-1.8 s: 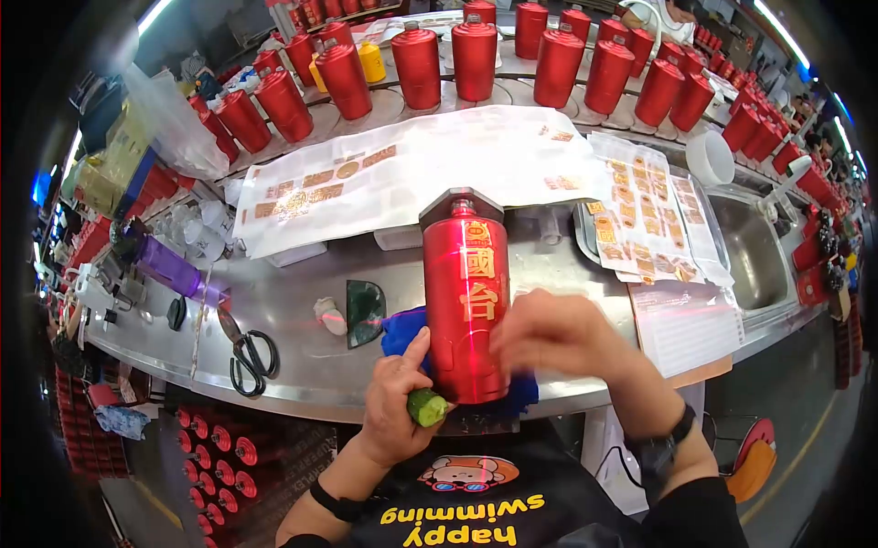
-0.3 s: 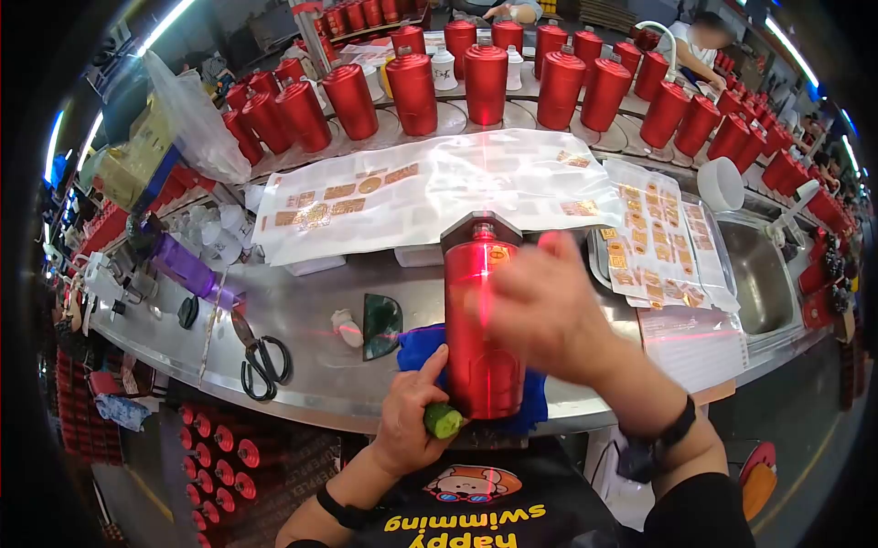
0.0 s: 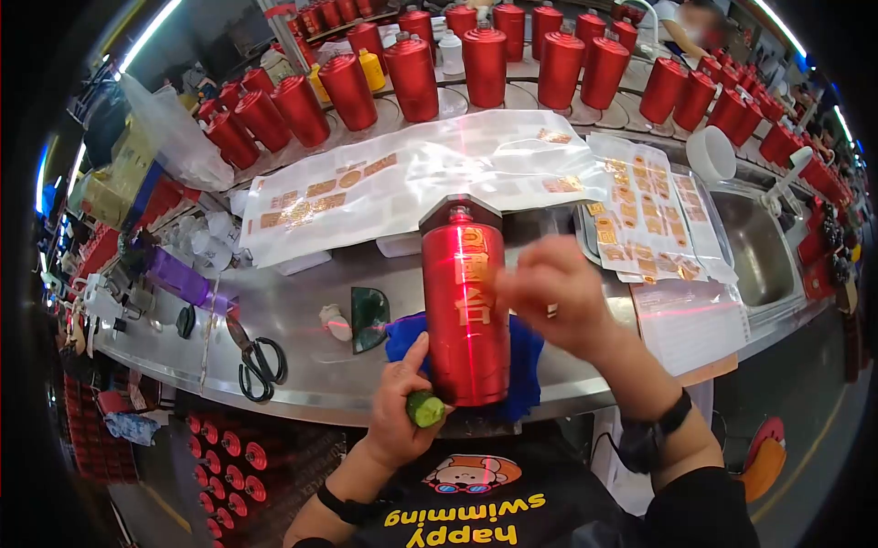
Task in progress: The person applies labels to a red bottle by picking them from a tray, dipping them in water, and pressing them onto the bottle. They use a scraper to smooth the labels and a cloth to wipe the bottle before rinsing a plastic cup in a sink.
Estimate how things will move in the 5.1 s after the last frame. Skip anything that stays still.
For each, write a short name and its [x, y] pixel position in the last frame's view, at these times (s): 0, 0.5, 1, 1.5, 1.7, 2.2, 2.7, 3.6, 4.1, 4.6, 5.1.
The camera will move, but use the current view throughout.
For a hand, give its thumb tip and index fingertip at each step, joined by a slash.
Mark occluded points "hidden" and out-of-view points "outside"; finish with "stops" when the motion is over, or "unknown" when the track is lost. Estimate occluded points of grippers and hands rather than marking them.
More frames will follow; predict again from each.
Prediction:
green cucumber piece: [425, 410] [425, 409] [446, 414] [322, 412] [295, 411] [297, 410] [303, 413] [305, 410] [301, 402] [285, 393] [304, 401]
gold label strip with round medallion: [351, 178] [351, 178] [351, 178] [351, 178] [351, 178] [330, 183] [337, 171] [335, 145] [507, 139] [510, 155] [514, 155]
left hand: [454, 404]/[426, 385] [454, 402]/[429, 383] [452, 405]/[437, 391] [345, 408]/[320, 392] [314, 404]/[293, 392] [315, 401]/[290, 390] [319, 402]/[293, 393] [319, 399]/[298, 391] [317, 393]/[299, 385] [306, 387]/[289, 379] [325, 393]/[307, 381]
right hand: [507, 313]/[507, 297] [505, 343]/[498, 328] [497, 277]/[496, 261] [464, 106]/[439, 119] [409, 121]/[392, 139] [354, 161]/[329, 186] [335, 159]/[326, 165] [319, 111]/[322, 103] [513, 101]/[529, 99] [527, 130]/[531, 128] [556, 136]/[537, 129]

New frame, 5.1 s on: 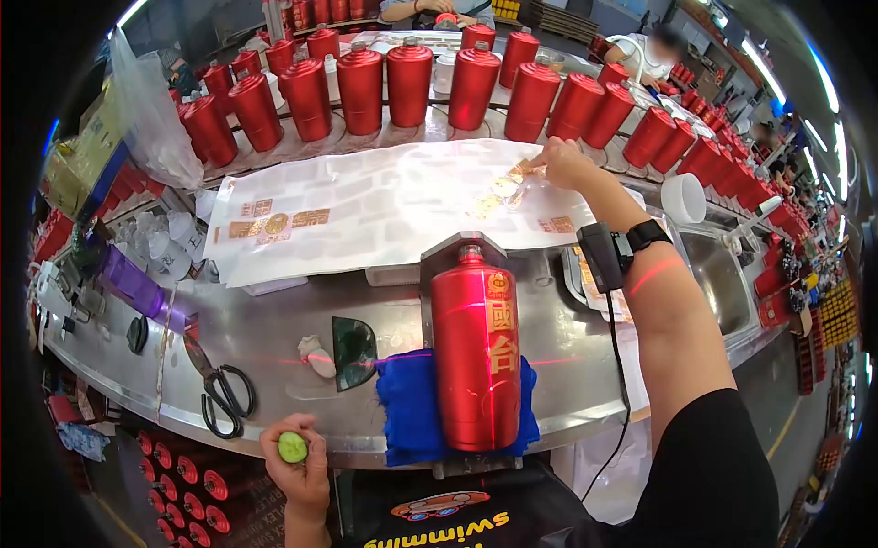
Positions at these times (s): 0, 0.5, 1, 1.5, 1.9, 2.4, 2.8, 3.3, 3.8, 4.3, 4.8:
green cucumber piece: [292, 447] [298, 430] [302, 430] [303, 429] [297, 433] [302, 371] [345, 425] [411, 412] [425, 405] [418, 403] [401, 435]
gold label strip with round medallion: [505, 188] [497, 186] [499, 181] [507, 176] [510, 153] [463, 203] [464, 419] [503, 407] [505, 402] [506, 403] [483, 405]
left hand: [315, 438]/[293, 424] [322, 424]/[298, 411] [324, 427]/[302, 413] [323, 422]/[305, 412] [322, 430]/[300, 416] [341, 397]/[328, 346] [385, 469]/[392, 404] [436, 450]/[430, 423] [446, 442]/[440, 420] [445, 433]/[435, 398] [433, 457]/[420, 429]
right hand: [551, 174]/[531, 164] [519, 162]/[517, 140] [520, 151]/[525, 138] [518, 144]/[518, 139] [530, 129]/[531, 128] [491, 135]/[514, 114] [583, 345]/[606, 350] [570, 385]/[573, 393] [557, 385]/[562, 390] [552, 391]/[564, 361] [507, 440]/[522, 408]

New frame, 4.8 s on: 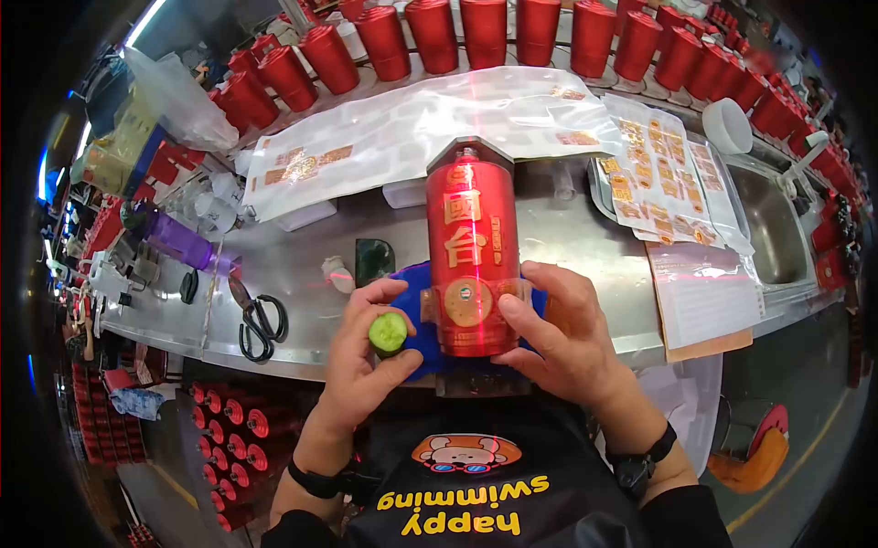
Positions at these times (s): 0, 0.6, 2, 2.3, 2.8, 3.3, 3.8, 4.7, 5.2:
green cucumber piece: [388, 333] [382, 489] [370, 318] [395, 283] [415, 273] [422, 267] [425, 337] [437, 349] [411, 345]
gold label strip with round medallion: [468, 301] [477, 301] [472, 303] [471, 303] [474, 303] [477, 304] [472, 304] [474, 302] [449, 296]
left hand: [419, 360]/[409, 329] [435, 491]/[403, 437] [422, 329]/[394, 305] [442, 296]/[417, 274] [469, 294]/[428, 262] [472, 288]/[427, 253] [478, 359]/[433, 309] [481, 349]/[437, 322] [469, 351]/[419, 321]
right hand: [507, 354]/[503, 301] [500, 355]/[497, 297] [506, 360]/[515, 287] [507, 353]/[518, 277] [504, 304]/[528, 239] [499, 298]/[525, 236] [531, 291]/[523, 271] [562, 289]/[553, 252] [578, 279]/[569, 268]

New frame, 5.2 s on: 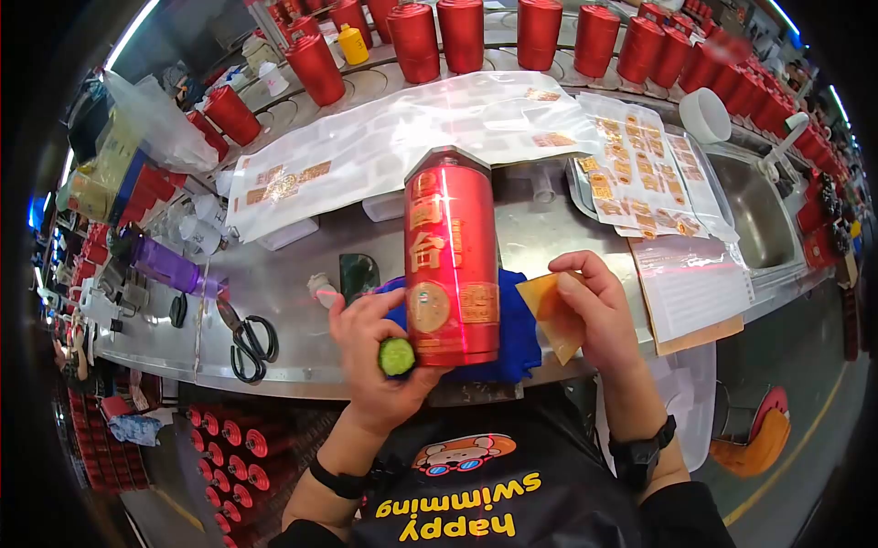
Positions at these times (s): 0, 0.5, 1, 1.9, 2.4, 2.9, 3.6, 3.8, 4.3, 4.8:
green cucumber piece: [397, 358] [383, 352] [404, 358] [387, 365] [382, 364] [371, 336] [398, 290] [399, 287] [383, 309] [391, 349]
yellow-orange scraper card: [553, 314] [537, 325] [548, 325] [553, 338] hidden hidden [542, 278] [546, 278] [546, 280] [567, 336]
left hand: [455, 360]/[403, 333] [443, 362]/[396, 332] [460, 359]/[412, 335] [433, 355]/[396, 342] [423, 358]/[392, 347] [410, 333]/[387, 322] [440, 300]/[402, 274] [446, 297]/[400, 269] [415, 315]/[388, 293] [441, 366]/[391, 331]
right hand: [560, 279]/[550, 269] [543, 292]/[531, 285] [544, 294]/[537, 281] [548, 305]/[523, 279] [516, 310]/[514, 294] [498, 301]/[513, 300] [540, 296]/[549, 306] stops

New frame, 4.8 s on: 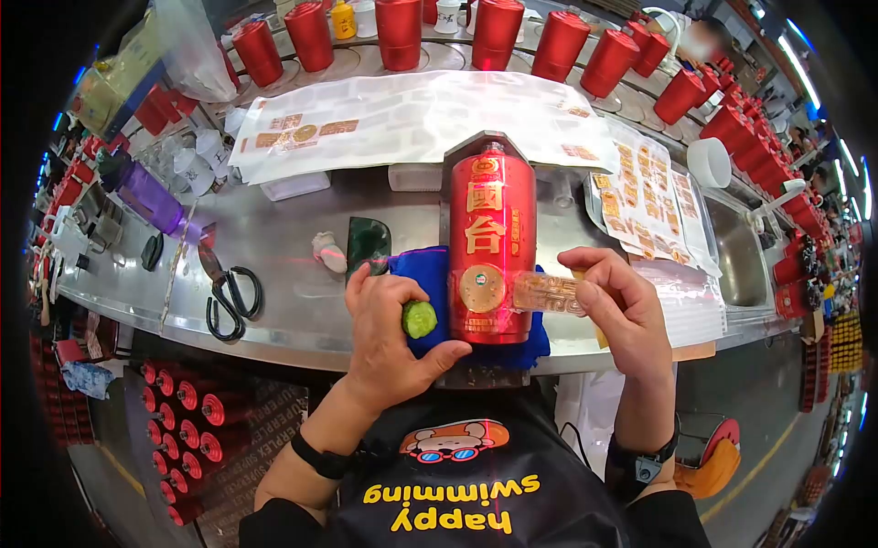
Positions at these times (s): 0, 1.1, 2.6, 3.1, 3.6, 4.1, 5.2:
green cucumber piece: [418, 319] [385, 322] [330, 332] [328, 315] [327, 301] [339, 302] [335, 314]
gold label strip with round medallion: [481, 288] [500, 288] [411, 132] [725, 235] [728, 246] [711, 138] [537, 120]
yellow-orange scraper card: [598, 326] [586, 326] [625, 141] [695, 148] [724, 154] [740, 157] hidden
left hand: [468, 343]/[423, 299] [423, 338]/[405, 302] [366, 332]/[347, 314] [359, 308]/[347, 295] [351, 290]/[346, 293] [368, 296]/[351, 287] [366, 314]/[350, 297]
right hand: [579, 288]/[584, 298] [579, 292]/[580, 304] [548, 65]/[550, 85] [752, 216]/[752, 226] [748, 233]/[749, 241] [714, 114]/[714, 126] [595, 112]/[610, 122]

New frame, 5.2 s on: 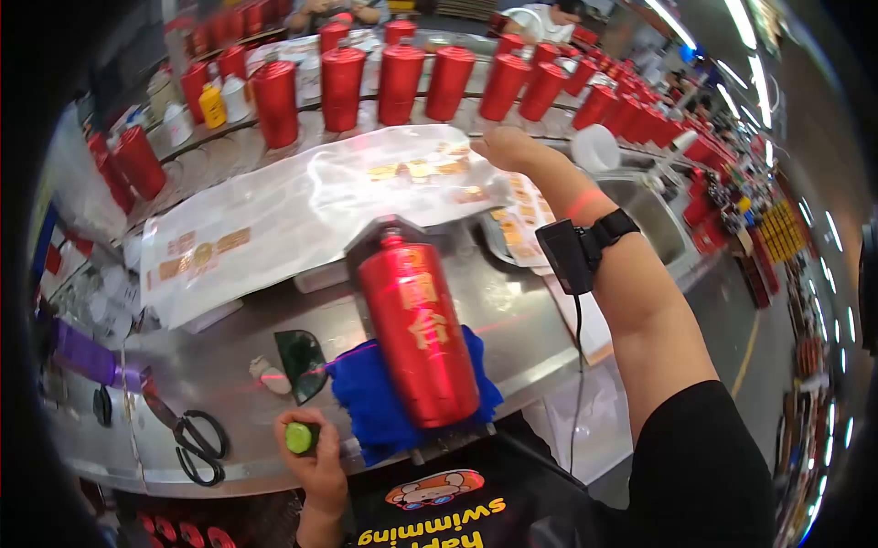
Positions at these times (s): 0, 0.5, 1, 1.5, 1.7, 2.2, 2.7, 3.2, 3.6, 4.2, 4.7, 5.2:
green cucumber piece: [300, 437] [289, 417] hidden hidden hidden hidden hidden [295, 495] [305, 484] [332, 474] [305, 488] [350, 478]
translucent white plastic cup: [595, 149] [595, 149] [595, 149] [595, 149] [595, 149] [595, 149] [618, 159] [673, 190] [669, 203] [661, 183] [643, 182] [656, 178]
left hand: [328, 428]/[307, 417] [306, 398]/[305, 394] [327, 375]/[315, 388] [378, 432]/[366, 450] [391, 448]/[380, 464] [378, 482]/[381, 496] [358, 485]/[359, 497] [311, 472]/[291, 487] [334, 457]/[300, 485] [368, 447]/[332, 477] [336, 459]/[301, 485] [374, 445]/[337, 469]
right hand: [474, 148]/[490, 152] [685, 245]/[680, 242] [658, 184]/[663, 185] [651, 185]/[656, 195] [653, 188]/[662, 190] [651, 203]/[653, 193] [628, 177]/[628, 176] [683, 198]/[677, 207] [680, 212]/[674, 222] [673, 189]/[663, 197] [660, 191]/[651, 200] [672, 184]/[657, 191]

